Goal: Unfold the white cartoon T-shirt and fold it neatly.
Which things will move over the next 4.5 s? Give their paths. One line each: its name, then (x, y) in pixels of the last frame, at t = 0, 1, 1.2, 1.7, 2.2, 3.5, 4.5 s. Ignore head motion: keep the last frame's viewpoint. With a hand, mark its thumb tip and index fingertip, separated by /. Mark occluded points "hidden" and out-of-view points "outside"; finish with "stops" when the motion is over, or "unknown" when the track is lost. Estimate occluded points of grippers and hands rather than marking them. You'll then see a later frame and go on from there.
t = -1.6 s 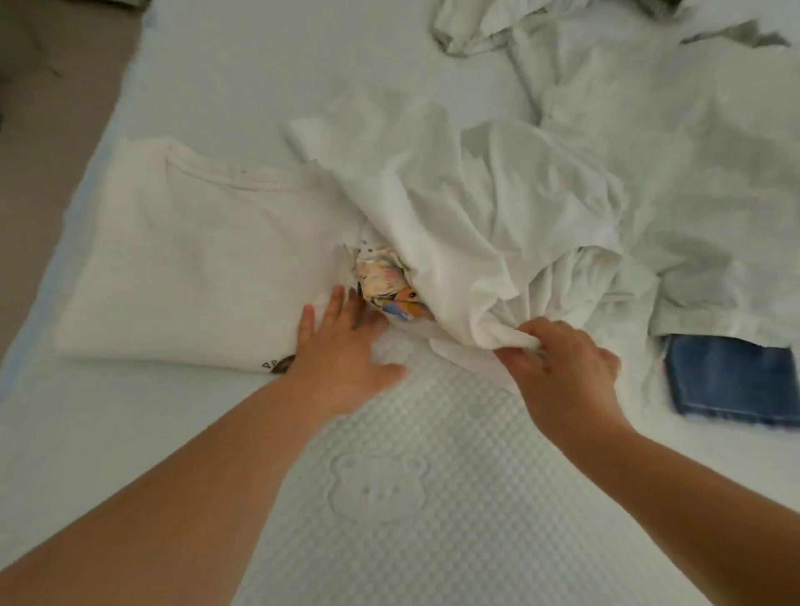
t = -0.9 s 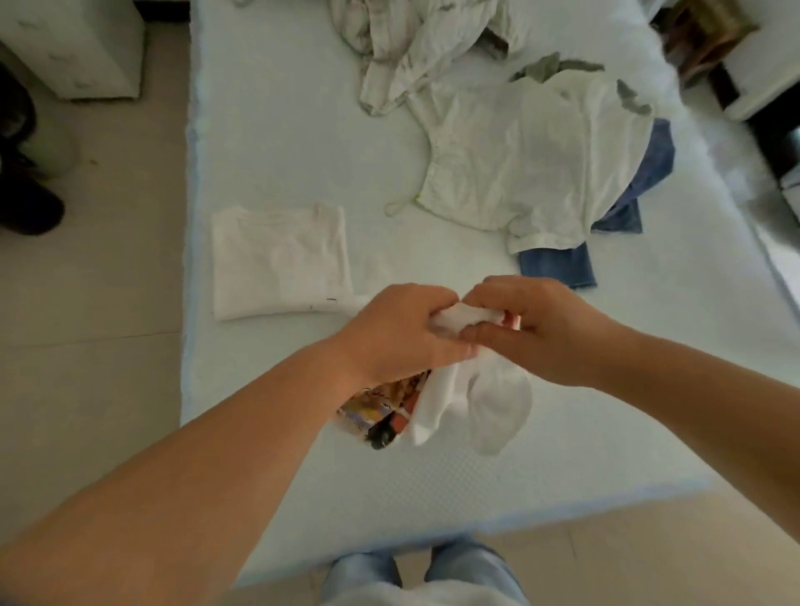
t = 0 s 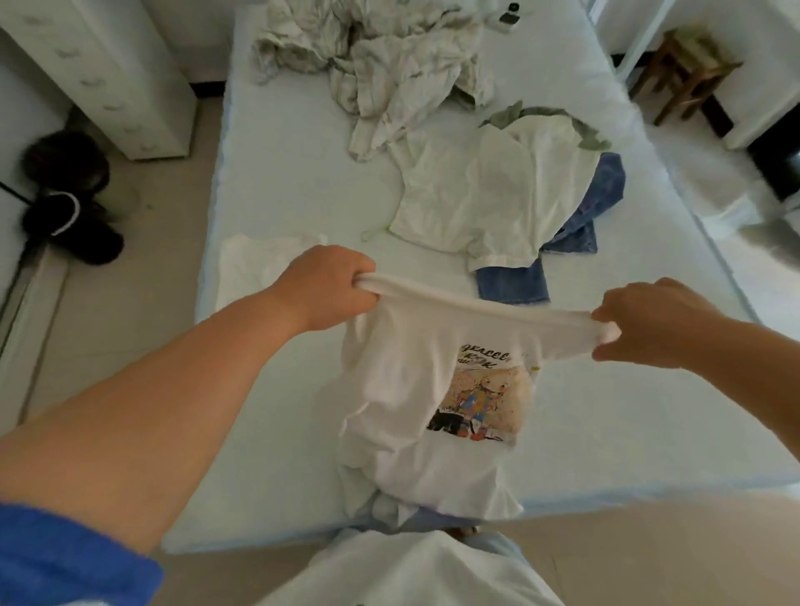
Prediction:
white cartoon T-shirt: (438, 400) (540, 369) (515, 354) (473, 296) (542, 277) (443, 380) (521, 350)
left hand: (373, 293)/(349, 295) (592, 251)/(551, 279) (550, 205)/(563, 227) (570, 92)/(578, 114) (525, 332)/(501, 324) (371, 307)/(346, 311) (422, 210)/(381, 215)
right hand: (579, 340)/(576, 310) (569, 238)/(571, 236) (565, 190)/(567, 179) (534, 219)/(525, 199) (715, 50)/outside (548, 280)/(556, 282) (724, 256)/(701, 257)

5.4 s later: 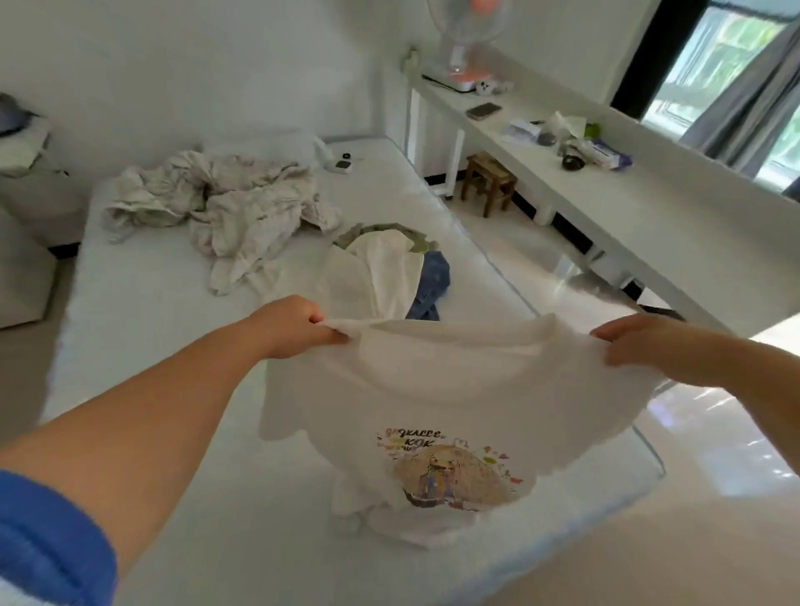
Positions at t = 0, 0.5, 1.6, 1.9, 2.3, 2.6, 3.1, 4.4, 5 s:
white cartoon T-shirt: (450, 431) (540, 408) (422, 434) (333, 467) (285, 502) (278, 511) (317, 505) (313, 528) (320, 555)
left hand: (348, 332)/(305, 332) (508, 268)/(496, 276) (295, 411)/(284, 417) (195, 475)/(197, 477) (156, 502)/(170, 495) (149, 539)/(166, 508) outside outside outside
right hand: (603, 357)/(584, 357) (749, 296)/(738, 297) (389, 533)/(394, 557) outside outside outside outside outside outside

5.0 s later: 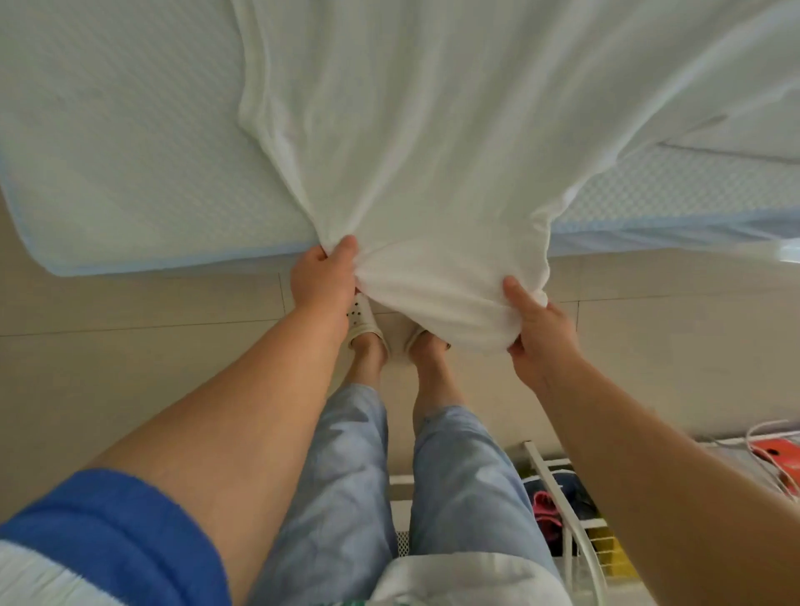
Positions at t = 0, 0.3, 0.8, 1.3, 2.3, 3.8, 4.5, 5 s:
white cartoon T-shirt: (512, 75) (532, 51) outside outside outside outside (566, 33) outside
left hand: (354, 240)/(357, 247) (343, 253)/(346, 267) (277, 34)/(272, 41) outside outside (585, 221)/(567, 163) (531, 245)/(540, 220) (613, 207)/(597, 193)
right hand: (499, 278)/(501, 283) (504, 321)/(504, 326) (492, 72)/(499, 77) outside outside (781, 169)/(767, 198) outside outside

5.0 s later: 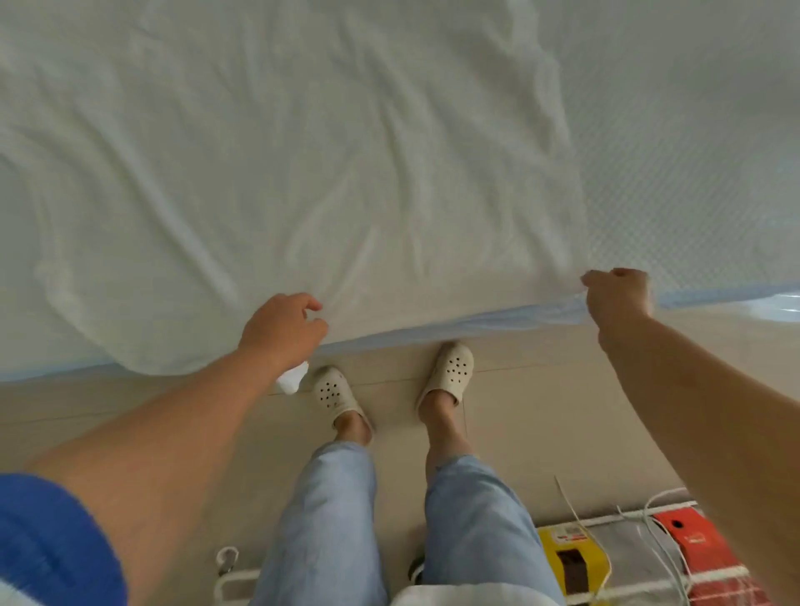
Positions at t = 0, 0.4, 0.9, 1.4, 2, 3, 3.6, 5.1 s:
white cartoon T-shirt: (306, 144) (306, 144) (321, 161) (324, 149) (309, 136) (283, 88) (277, 61) (390, 125)
left hand: (317, 321)/(319, 307) (312, 156)/(304, 137) (276, 3)/outside outside outside outside (371, 71)/(373, 58) outside
right hand: (582, 275)/(591, 270) (546, 110)/(567, 100) outside outside outside outside (518, 94)/(550, 99) (562, 224)/(571, 220)

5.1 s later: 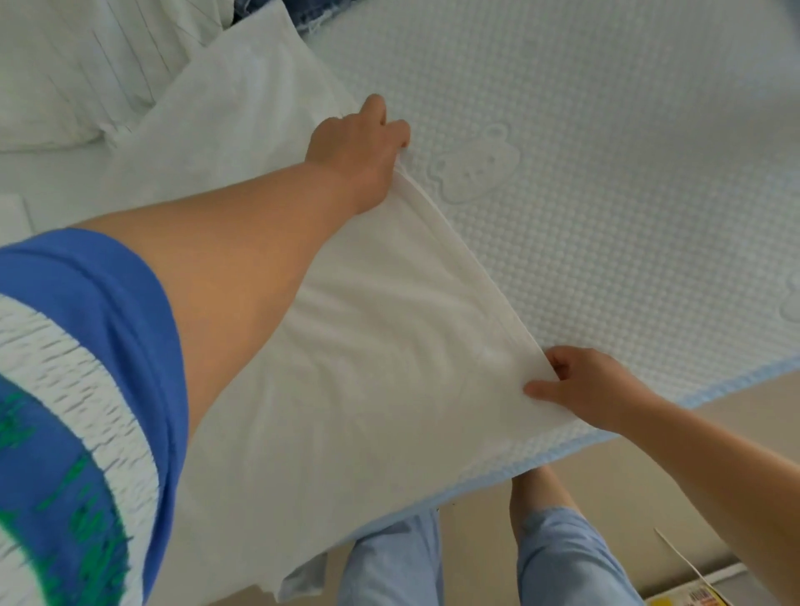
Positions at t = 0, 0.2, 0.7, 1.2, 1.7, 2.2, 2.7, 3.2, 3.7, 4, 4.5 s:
white cartoon T-shirt: (294, 344) (295, 337) (372, 316) (350, 315) (321, 314) (313, 319) (311, 311) (308, 315) (290, 315) (296, 319) (289, 310)
left hand: (374, 162)/(396, 142) (381, 163)/(393, 157) (535, 166)/(547, 154) (363, 150)/(356, 130) (303, 142)/(274, 112) (261, 151)/(246, 162) (249, 141)/(239, 143) (189, 187)/(169, 179) (111, 194)/(105, 200) (123, 205)/(113, 201) (353, 232)/(329, 178)
right hand: (517, 380)/(526, 373) (505, 344)/(514, 345) (638, 380)/(652, 384) (506, 130)/(510, 121) (440, 111)/(458, 103) (423, 63)/(431, 50) (420, 16)/(430, 23) (405, 6)/outside outside (361, 29)/outside (399, 197)/(389, 140)

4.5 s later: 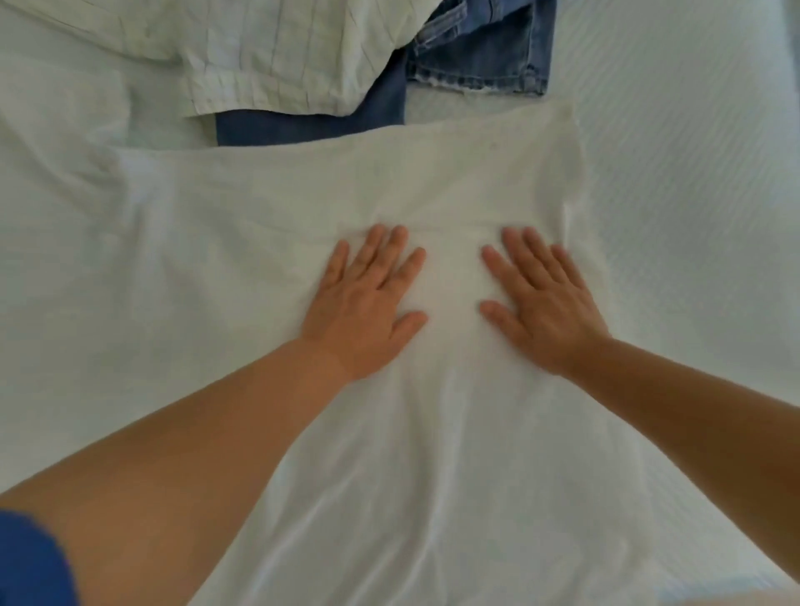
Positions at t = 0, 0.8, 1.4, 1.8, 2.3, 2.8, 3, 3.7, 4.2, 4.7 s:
white cartoon T-shirt: (312, 362) (341, 372) (350, 378) (369, 388) (374, 387) (374, 399) (362, 391) (307, 375) (307, 375) (324, 376)
left hand: (425, 308)/(421, 241) (462, 324)/(445, 248) (533, 379)/(526, 300) (538, 414)/(536, 331) (568, 458)/(575, 378) (546, 492)/(555, 398) (538, 486)/(548, 395) (332, 333)/(311, 271) (268, 234)/(251, 173) (163, 161)/(159, 151)
right hand: (490, 295)/(497, 234) (596, 219)/(588, 223) (595, 319)/(604, 335) (615, 415)/(641, 396) (609, 561)/(616, 567) outside/(615, 603) (616, 595)/(618, 594) (498, 382)/(514, 326) (428, 236)/(435, 180) (510, 153)/(523, 121)

